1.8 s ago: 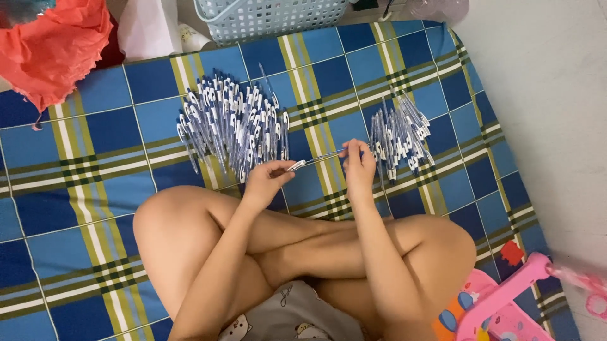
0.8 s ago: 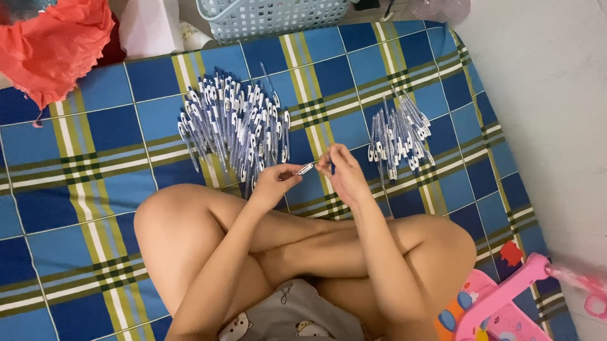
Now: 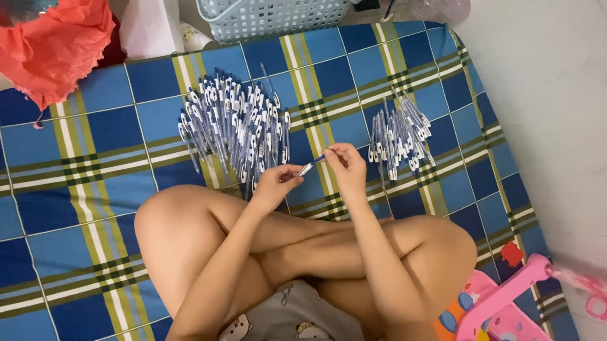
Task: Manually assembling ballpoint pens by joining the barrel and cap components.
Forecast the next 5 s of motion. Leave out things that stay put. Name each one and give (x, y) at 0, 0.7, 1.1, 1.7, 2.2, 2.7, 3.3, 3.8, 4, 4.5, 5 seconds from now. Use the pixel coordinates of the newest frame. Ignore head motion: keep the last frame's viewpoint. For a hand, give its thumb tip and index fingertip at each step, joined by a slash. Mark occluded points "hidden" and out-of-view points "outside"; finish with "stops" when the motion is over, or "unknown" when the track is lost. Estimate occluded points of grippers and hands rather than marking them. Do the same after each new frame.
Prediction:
clear pen with white clip: (303, 170) (303, 177) (302, 182) (396, 157) hidden hidden hidden hidden hidden hidden hidden
clear pen with white clip: hidden hidden hidden hidden hidden (242, 144) (313, 172) (304, 163) (304, 162) (308, 168) (301, 161)
blue pen tip: hidden hidden hidden hidden hidden hidden hidden hidden hidden (332, 150) (316, 173)
left hand: (303, 179)/(305, 169) (299, 182)/(305, 174) (300, 187)/(306, 180) (246, 156)/(239, 154) (242, 156)/(236, 152) (245, 154)/(244, 154) (293, 186)/(298, 179) (299, 173)/(301, 161) (300, 171)/(302, 164) (302, 175)/(306, 171) (289, 154)/(294, 155)
right hand: (328, 150)/(330, 148) (320, 167)/(325, 179) (310, 179)/(309, 181) (389, 159)/(396, 156) (366, 156)/(381, 151) (342, 161)/(350, 154) (325, 150)/(326, 150) (314, 153)/(316, 153) (319, 151)/(316, 152) (345, 142)/(339, 144) (307, 148)/(299, 158)

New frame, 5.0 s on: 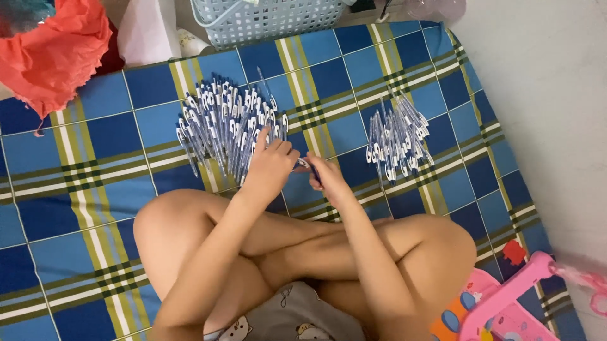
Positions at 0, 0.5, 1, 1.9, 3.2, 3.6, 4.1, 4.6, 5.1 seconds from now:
clear pen with white clip: (300, 162) (277, 147) (287, 171) (295, 169) (301, 172) (302, 177) (304, 175) stops
thin pen refill: hidden (311, 148) (319, 155) (321, 158) hidden hidden hidden hidden hidden
blue pen tip: (315, 173) (336, 163) (335, 164) hidden hidden hidden hidden hidden hidden
left hand: (288, 155)/(292, 156) (271, 150)/(274, 145) (286, 168)/(288, 151) (292, 176)/(294, 169) (294, 178)/(298, 172) (292, 180)/(297, 176) (294, 179)/(299, 175) (295, 175)/(304, 173) (299, 176)/(310, 183)
right hand: (305, 148)/(298, 159) (329, 146)/(327, 147) (335, 142)/(330, 152) (340, 146)/(332, 155) (315, 158)/(315, 163) (318, 166)/(315, 175) (319, 161)/(323, 183) (320, 157)/(316, 152) (320, 155)/(313, 147)

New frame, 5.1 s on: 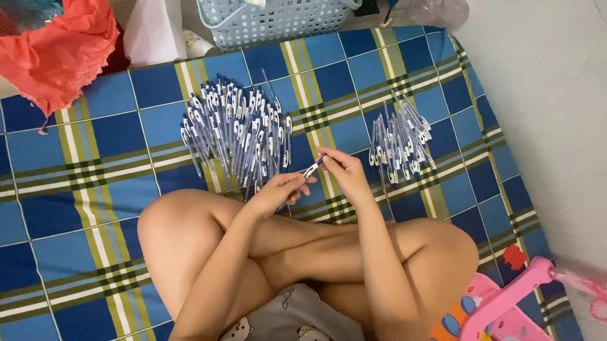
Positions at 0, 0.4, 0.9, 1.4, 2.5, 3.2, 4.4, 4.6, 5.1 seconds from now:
clear pen with white clip: (308, 172) (302, 175) (393, 151) hidden hidden hidden hidden hidden hidden
clear pen with white clip: hidden hidden hidden (283, 161) (309, 173) (305, 153) (298, 173) (299, 175) (304, 179)
blue pen tip: hidden hidden hidden hidden (347, 173) (341, 172) hidden hidden (332, 170)
left hand: (303, 177)/(313, 184) (303, 180)/(312, 177) (271, 158)/(256, 146) (290, 167)/(287, 156) (307, 177)/(310, 173) (298, 150)/(301, 152) (303, 181)/(303, 167) (304, 182)/(303, 170) (307, 187)/(308, 175)
right hand: (324, 157)/(317, 149) (310, 162)/(308, 160) (386, 147)/(387, 146) (353, 152)/(355, 145) (346, 163)/(344, 159) (337, 163)/(337, 159) (360, 150)/(353, 155) (349, 153)/(344, 157) (344, 158)/(332, 155)

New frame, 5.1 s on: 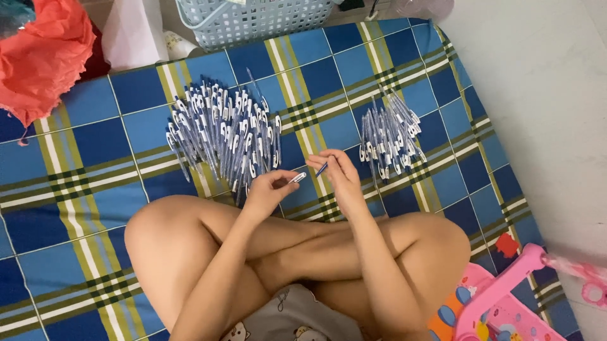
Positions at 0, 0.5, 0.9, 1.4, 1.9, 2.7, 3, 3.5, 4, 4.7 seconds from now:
clear pen with white clip: (294, 180) (305, 181) (300, 184) (308, 188) (304, 188) (387, 150) hidden hidden hidden hidden
clear pen with white clip: hidden hidden hidden hidden hidden hidden (257, 149) (309, 174) (304, 169) (301, 164)
left hand: (298, 188)/(298, 176) (306, 190)/(306, 179) (302, 190)/(305, 181) (306, 191)/(312, 187) (305, 192)/(312, 186) (263, 152)/(252, 151) (264, 150)/(261, 154) (305, 194)/(306, 174) (302, 174)/(304, 170) (293, 156)/(298, 157)
right hand: (333, 157)/(321, 154) (325, 158)/(315, 159) (320, 171)/(319, 178) (327, 179)/(319, 174) (309, 177)/(317, 196) (378, 149)/(391, 151) (352, 165)/(359, 161) (315, 160)/(316, 160) (323, 149)/(318, 149) (311, 154)/(303, 161)

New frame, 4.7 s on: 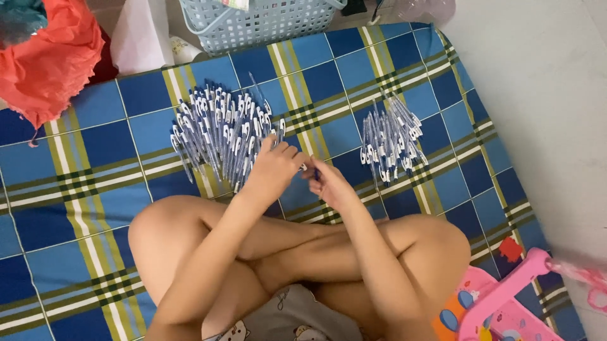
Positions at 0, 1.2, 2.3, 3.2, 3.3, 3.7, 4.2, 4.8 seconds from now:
clear pen with white clip: (301, 167) (282, 176) (290, 173) (299, 182) (300, 182) (301, 183) (385, 156) (332, 153)
left hand: (293, 159)/(298, 160) (284, 173)/(283, 156) (291, 180)/(295, 167) (297, 189)/(303, 178) (298, 190)/(304, 180) (297, 190)/(305, 181) (260, 151)/(249, 145) (261, 150)/(253, 151)
right hand: (311, 157)/(303, 164) (330, 148)/(324, 157) (334, 156)/(318, 152) (317, 164)/(320, 183) (317, 168)/(322, 185) (313, 174)/(307, 175) (381, 148)/(385, 151) (332, 157)/(335, 153)

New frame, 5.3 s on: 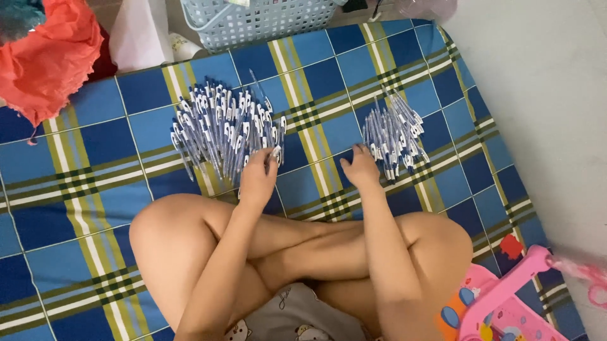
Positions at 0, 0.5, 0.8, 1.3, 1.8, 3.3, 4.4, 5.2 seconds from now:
clear pen with white clip: (272, 158) (297, 169) (300, 168) (302, 170) (300, 165) (287, 170) (296, 172) (294, 179)
left hand: (273, 157)/(273, 152) (299, 173)/(299, 166) (303, 172)/(304, 168) (302, 175)/(305, 167) (293, 161)/(297, 163) (293, 174)/(292, 163) (296, 180)/(297, 168) (294, 183)/(299, 176)
right hand: (341, 160)/(354, 148) (305, 157)/(307, 158) (313, 153)/(311, 153) (332, 140)/(326, 143) (304, 155)/(299, 164) (328, 145)/(325, 141) (316, 148)/(307, 144) (299, 168)/(306, 188)

